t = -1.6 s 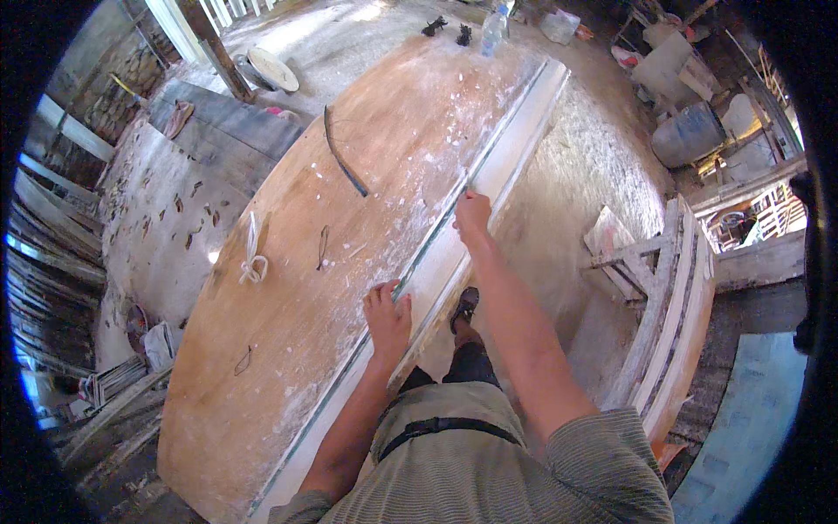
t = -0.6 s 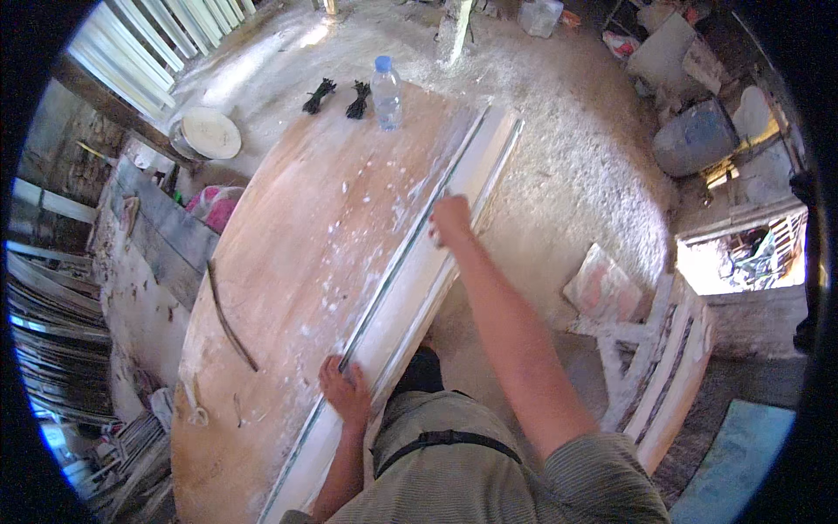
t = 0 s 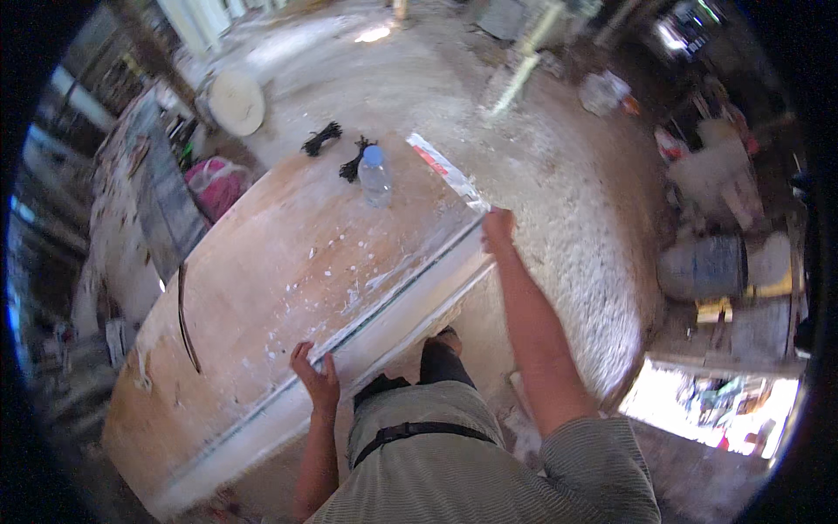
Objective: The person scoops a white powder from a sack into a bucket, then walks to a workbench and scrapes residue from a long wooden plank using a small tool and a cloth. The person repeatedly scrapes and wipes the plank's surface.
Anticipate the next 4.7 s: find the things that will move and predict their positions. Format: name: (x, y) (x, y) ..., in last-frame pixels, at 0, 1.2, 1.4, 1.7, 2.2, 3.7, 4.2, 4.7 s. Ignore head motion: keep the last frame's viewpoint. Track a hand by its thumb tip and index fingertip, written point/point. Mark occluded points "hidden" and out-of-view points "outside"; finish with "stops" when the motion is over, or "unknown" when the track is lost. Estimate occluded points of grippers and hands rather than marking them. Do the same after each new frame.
black-handled metal scraper: (490, 210) (251, 412) (232, 422) (206, 438) (190, 490) (165, 485) outside outside
left hand: (327, 356)/(311, 346) (320, 407)/(299, 415) (302, 433)/(291, 430) (286, 472)/(280, 468) (223, 483)/(225, 481) outside outside outside
right hand: (485, 213)/(482, 215) (263, 409)/(258, 404) (239, 420)/(236, 416) (211, 439)/(208, 431) (193, 485)/(191, 485) (167, 487)/(167, 483) outside outside

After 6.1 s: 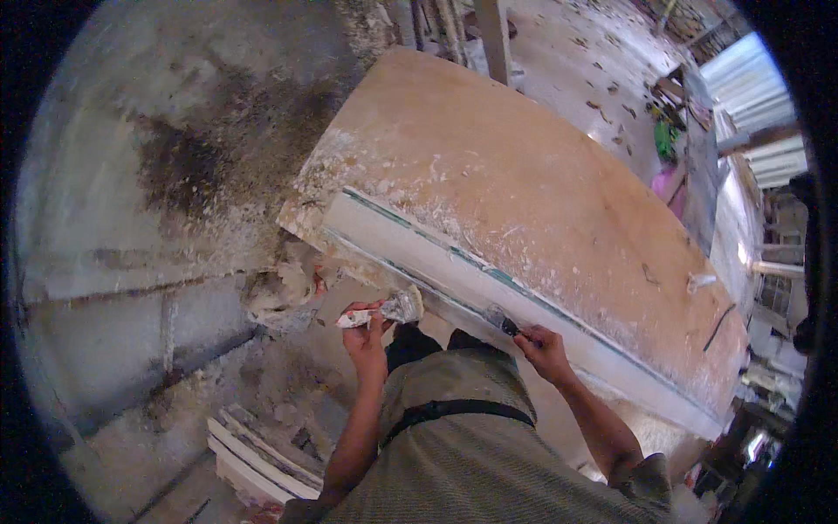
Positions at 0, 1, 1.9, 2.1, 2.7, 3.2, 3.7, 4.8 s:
black-handled metal scraper: (507, 325) (505, 326) (395, 253) (342, 220) (325, 208) (319, 207) (315, 216) (313, 224)
plaster-stained paintbrush with red handle: (381, 312) (355, 318) (328, 299) (307, 282) (278, 281) (278, 288) (290, 282) (317, 279)
left hand: (379, 315)/(367, 308) (356, 316)/(347, 313) (327, 298)/(320, 294) (314, 280)/(308, 276) (290, 277)/(283, 276) (290, 285)/(283, 285) (311, 277)/(302, 275) (341, 278)/(333, 267)
right hand: (500, 327)/(502, 318) (515, 337)/(503, 322) (400, 267)/(408, 258) (351, 236)/(362, 230) (341, 205)/(342, 201) (330, 192)/(334, 189) (327, 198)/(330, 193) (323, 210)/(327, 204)

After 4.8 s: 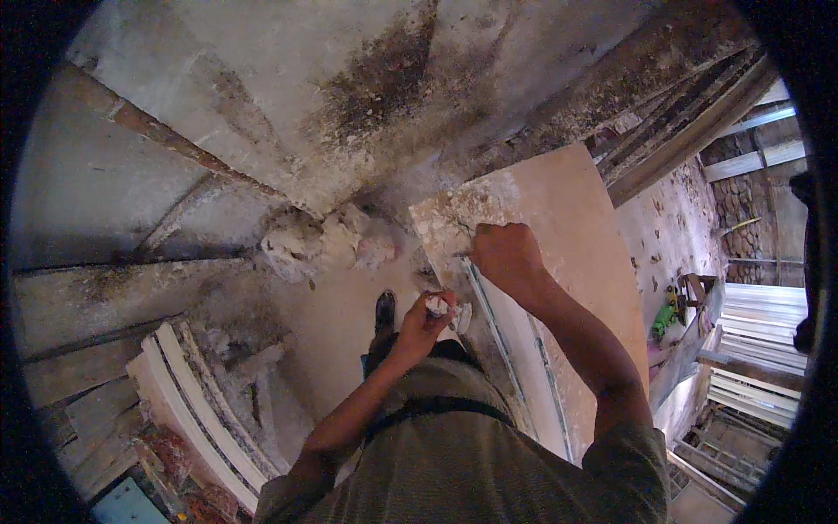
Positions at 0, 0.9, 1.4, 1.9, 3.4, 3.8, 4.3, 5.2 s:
black-handled metal scraper: (462, 254) (482, 244) (509, 238) (500, 242) (484, 232) (457, 189) (489, 226) (535, 342)
plaster-stained paintbrush with red handle: (445, 309) (444, 307) (446, 306) (449, 310) (480, 270) (493, 247) (559, 445) (523, 454)
left hand: (451, 314)/(448, 300) (450, 310)/(448, 298) (452, 308)/(451, 296) (454, 311)/(451, 296) (468, 257)/(485, 253) (445, 211)/(453, 197) (472, 215)/(486, 214) (520, 332)/(526, 327)
right hand: (483, 252)/(488, 249) (500, 246)/(507, 246) (522, 248)/(528, 250) (516, 248)/(521, 248) (473, 287)/(502, 261) (495, 251)/(505, 238) (561, 432)/(562, 434) (535, 448)/(532, 445)

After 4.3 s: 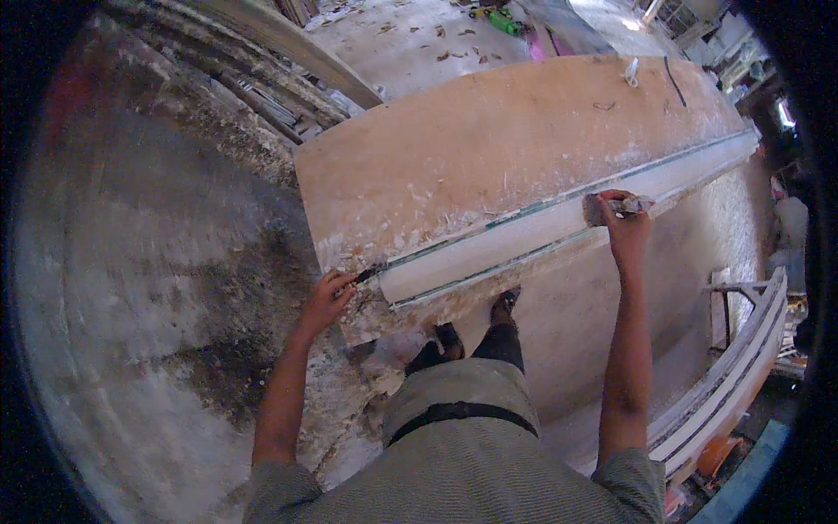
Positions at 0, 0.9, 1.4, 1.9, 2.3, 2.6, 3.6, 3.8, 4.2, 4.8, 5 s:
black-handled metal scraper: (365, 275) (492, 224) (533, 208) (527, 212) (615, 147) (407, 181) (330, 314) (328, 307) (341, 284) (464, 273) (543, 241)
plaster-stained paintbrush with red handle: (615, 207) (620, 250) (616, 268) (658, 255) (546, 265) (608, 196) (487, 254) (611, 214) (410, 309) (616, 251) (619, 272)
left hand: (353, 294)/(353, 278) (477, 245)/(475, 235) (522, 229)/(520, 220) (522, 228)/(522, 216) (602, 161)/(598, 151) (411, 207)/(398, 200) (329, 340)/(321, 328) (329, 332)/(325, 321) (338, 311)/(332, 299) (450, 292)/(451, 280) (530, 258)/(527, 248)
right hand: (600, 204)/(603, 201) (614, 237)/(612, 235) (610, 261)/(611, 256) (659, 246)/(655, 247) (557, 256)/(550, 241) (606, 204)/(600, 191) (502, 257)/(493, 248) (598, 217)/(596, 210) (430, 312)/(412, 303) (611, 251)/(614, 246) (612, 272)/(615, 269)

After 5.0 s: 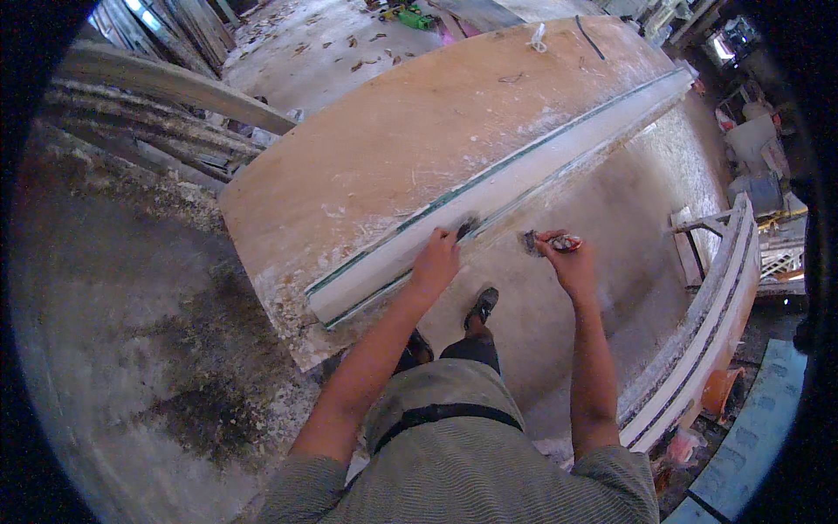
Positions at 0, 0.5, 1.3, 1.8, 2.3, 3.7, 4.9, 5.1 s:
black-handled metal scraper: (465, 229) (455, 232) (452, 234) (430, 248) (478, 218) (485, 212) (354, 219) (322, 277)
plaster-stained paintbrush with red handle: (550, 242) (590, 257) (524, 246) (542, 255) (547, 259) (582, 259) (571, 179) (565, 146)
left hand: (454, 249)/(450, 240) (444, 249)/(438, 242) (442, 247)/(437, 241) (429, 256)/(423, 251) (469, 230)/(461, 225) (489, 220)/(481, 215) (354, 242)/(347, 238) (326, 296)/(320, 296)
right hand: (542, 244)/(544, 240) (581, 256)/(583, 253) (518, 241)/(519, 240) (537, 247)/(537, 247) (540, 255)/(541, 254) (580, 256)/(579, 255) (569, 185)/(558, 178) (562, 159)/(550, 148)

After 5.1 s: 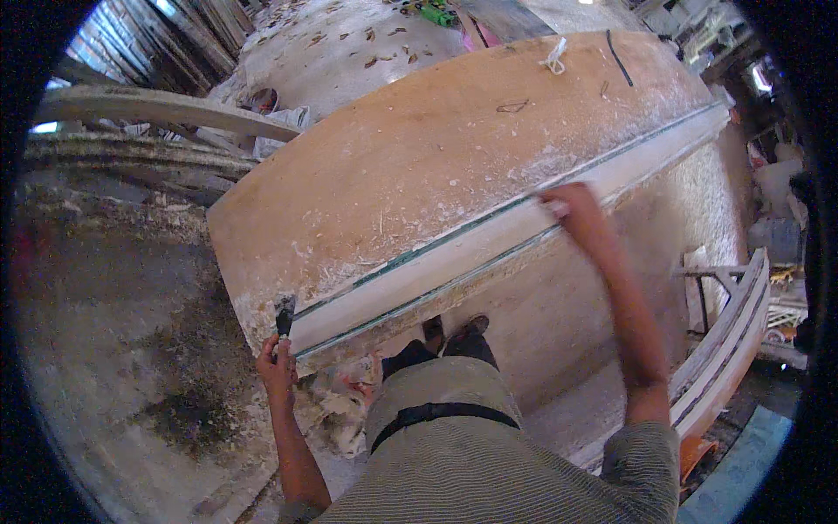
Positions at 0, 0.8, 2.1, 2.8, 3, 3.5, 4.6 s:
black-handled metal scraper: (284, 318) (303, 312) (410, 299) (412, 296) (452, 275) (535, 226) (615, 187)
plaster-stained paintbrush with red handle: (554, 207) (389, 339) (622, 328) (600, 331) (600, 326) (649, 283) (666, 275)
left hand: (285, 339)/(282, 334) (299, 339)/(295, 330) (395, 315)/(398, 302) (403, 313)/(404, 299) (441, 293)/(440, 282) (528, 237)/(523, 232) (606, 193)/(607, 188)
right hand: (548, 222)/(535, 207) (421, 327)/(397, 322) (616, 328)/(621, 324) (592, 332)/(596, 328) (593, 327)/(597, 323) (643, 285)/(645, 281) (663, 275)/(663, 274)

